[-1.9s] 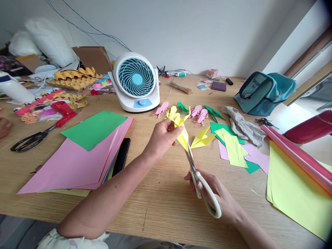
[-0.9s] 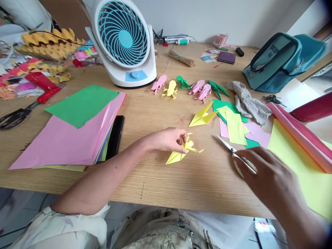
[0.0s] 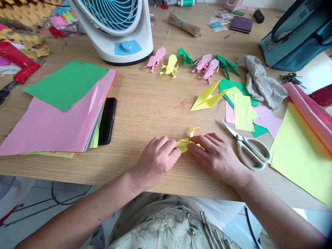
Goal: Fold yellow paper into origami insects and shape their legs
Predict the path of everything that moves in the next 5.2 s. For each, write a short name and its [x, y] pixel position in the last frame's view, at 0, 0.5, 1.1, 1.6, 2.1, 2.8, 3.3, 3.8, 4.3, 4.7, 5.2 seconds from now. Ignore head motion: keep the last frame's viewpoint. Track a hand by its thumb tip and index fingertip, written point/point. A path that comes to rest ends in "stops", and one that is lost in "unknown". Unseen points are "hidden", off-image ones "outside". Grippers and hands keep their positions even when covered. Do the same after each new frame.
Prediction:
yellow origami insect with pointed tail: [186, 144] [187, 142] [185, 142] [182, 143] [181, 142] stops
left hand: [177, 154]/[175, 156] [176, 150]/[175, 153] [168, 149]/[170, 150] [168, 149]/[170, 151] [168, 147]/[169, 151] [167, 147]/[169, 151] [166, 148]/[167, 151] [160, 149]/[163, 153] [163, 160]/[170, 147] [162, 161]/[170, 148] [164, 162]/[174, 149]
right hand: [194, 150]/[191, 150] [189, 150]/[189, 153] [187, 149]/[189, 153] [185, 149]/[187, 155] [184, 148]/[185, 153] [183, 146]/[184, 149] [184, 146]/[186, 149] [184, 145]/[187, 151] [184, 144]/[186, 151] stops

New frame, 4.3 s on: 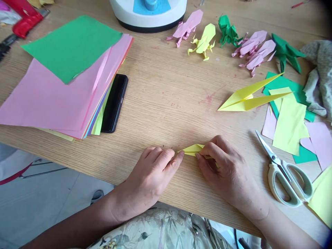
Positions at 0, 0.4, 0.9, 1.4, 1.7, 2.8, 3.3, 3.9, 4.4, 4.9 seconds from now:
yellow origami insect with pointed tail: [196, 149] [197, 149] [196, 149] [201, 149] [202, 149] [201, 149] [204, 149] stops
left hand: [173, 166]/[184, 153] [171, 168]/[183, 153] [173, 168]/[187, 155] [179, 170]/[191, 157] [180, 167]/[187, 162] [181, 168]/[196, 156] [179, 167]/[198, 155] [176, 167]/[201, 154] [178, 168]/[200, 153] [182, 166]/[196, 154]
right hand: [202, 153]/[203, 162] [203, 153]/[204, 162] [201, 154]/[202, 160] [210, 158]/[208, 162] [214, 158]/[209, 162] [215, 161]/[208, 165] [215, 169]/[201, 167] [219, 179]/[205, 166] [219, 176]/[204, 163] [212, 164]/[206, 163]

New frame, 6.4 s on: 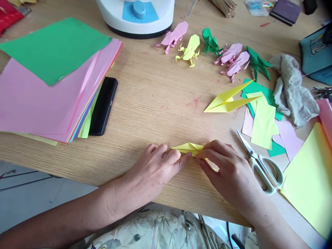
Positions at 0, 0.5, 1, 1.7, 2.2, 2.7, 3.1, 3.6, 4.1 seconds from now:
yellow origami insect with pointed tail: [192, 149] [196, 148] [197, 149] stops
left hand: [169, 166]/[188, 155] [168, 165]/[192, 154] [176, 168]/[191, 152] [175, 168]/[187, 151] [173, 170]/[185, 152] [165, 167]/[174, 149] [171, 168]/[180, 149] [177, 168]/[184, 147] [177, 168]/[184, 148]
right hand: [201, 157]/[198, 160] [205, 163]/[194, 157] [202, 175]/[193, 162] [204, 172]/[193, 161] [204, 171]/[193, 160] [207, 170]/[193, 158] [206, 171]/[192, 159] [213, 176]/[198, 160] [202, 172]/[193, 166]

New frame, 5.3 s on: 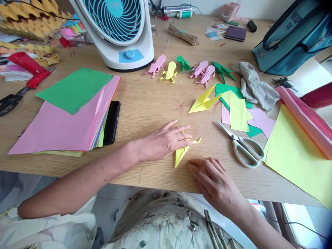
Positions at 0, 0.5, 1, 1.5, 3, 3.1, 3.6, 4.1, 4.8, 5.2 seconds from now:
yellow origami insect with pointed tail: [183, 149] [182, 152] [184, 151] [185, 149] [188, 151] [189, 152] [190, 153] [191, 153] [187, 151] [187, 151]
left hand: [178, 146]/[194, 144] [179, 155]/[180, 147] [177, 154]/[185, 155] [183, 155]/[181, 157] [188, 155]/[186, 157] [188, 154]/[186, 157] [186, 152]/[184, 156] [186, 152]/[185, 156] [186, 153]/[184, 156] [183, 153]/[184, 156]
right hand: [199, 175]/[188, 169] [197, 166]/[194, 161] [195, 159]/[193, 159] [197, 158]/[195, 161] [198, 159]/[197, 162] [198, 159]/[197, 162] [198, 158]/[199, 163] [207, 163]/[205, 164] [199, 158]/[200, 163] [199, 158]/[201, 164]

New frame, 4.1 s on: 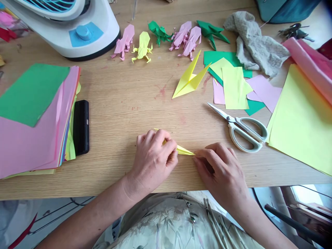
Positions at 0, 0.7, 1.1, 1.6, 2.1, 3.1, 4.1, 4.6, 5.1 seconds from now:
yellow origami insect with pointed tail: [179, 149] [174, 147] [174, 147] [175, 148] [169, 146] [170, 145] [166, 139] [169, 141] [170, 144]
left hand: [173, 149]/[172, 153] [172, 150]/[171, 153] [170, 150]/[170, 153] [169, 152]/[173, 147] [159, 152]/[167, 151] [166, 152]/[168, 151] [166, 149]/[166, 151] [168, 150]/[167, 151] [164, 148]/[171, 143]
right hand: [198, 157]/[196, 159] [189, 153]/[191, 158] [189, 152]/[192, 159] [188, 153]/[190, 157] [189, 161]/[179, 155] [189, 161]/[179, 156] [172, 150]/[173, 155] [178, 149]/[175, 151] [178, 149]/[177, 151]

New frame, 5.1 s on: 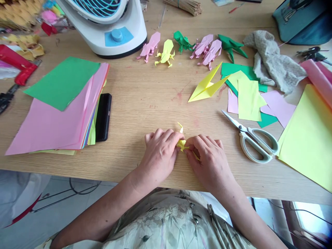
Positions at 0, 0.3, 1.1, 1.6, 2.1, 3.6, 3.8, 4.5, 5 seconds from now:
left hand: [176, 146]/[183, 142] [182, 146]/[185, 145] [182, 163]/[192, 155] [178, 165]/[193, 158] [180, 167]/[196, 161] [177, 166]/[199, 166] [177, 166]/[199, 165] [191, 190]/[201, 162] [189, 195]/[200, 157]
right hand: [189, 149]/[188, 150] [196, 152]/[196, 156] [206, 173]/[199, 162] [213, 172]/[203, 159] [213, 171]/[203, 158] [216, 172]/[206, 160] [216, 172]/[206, 160] [214, 173]/[205, 160] [206, 177]/[200, 167]

